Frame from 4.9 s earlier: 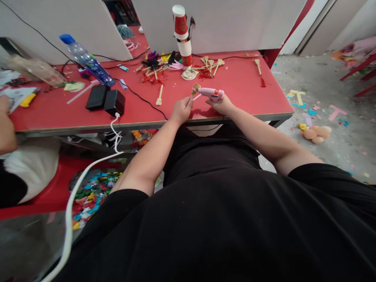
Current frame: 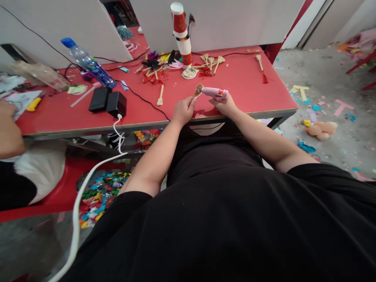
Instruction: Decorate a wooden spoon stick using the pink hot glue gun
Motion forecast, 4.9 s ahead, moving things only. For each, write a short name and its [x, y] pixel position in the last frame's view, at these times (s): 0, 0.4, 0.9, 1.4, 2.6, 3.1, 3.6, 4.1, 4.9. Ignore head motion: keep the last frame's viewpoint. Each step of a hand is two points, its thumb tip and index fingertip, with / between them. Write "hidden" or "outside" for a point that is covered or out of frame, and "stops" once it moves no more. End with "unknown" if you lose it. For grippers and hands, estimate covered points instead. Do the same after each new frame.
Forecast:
pink hot glue gun: [216, 93] [215, 94] [211, 101] [213, 99] [209, 96] [210, 96] [210, 94] stops
right hand: [208, 100]/[209, 97] [206, 101]/[208, 98] [212, 106]/[210, 103] [207, 104]/[212, 106] [203, 101]/[205, 101] [204, 101]/[203, 100] [203, 101]/[204, 100] [204, 101]/[204, 99] [206, 100]/[210, 97]

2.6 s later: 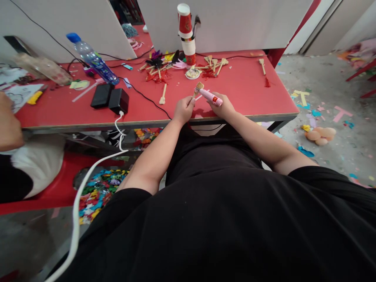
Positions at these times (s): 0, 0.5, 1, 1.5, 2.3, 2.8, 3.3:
right hand: [205, 101]/[208, 102] [206, 102]/[205, 100] [205, 102]/[206, 101] [207, 102]/[206, 100] [208, 101]/[213, 98] stops

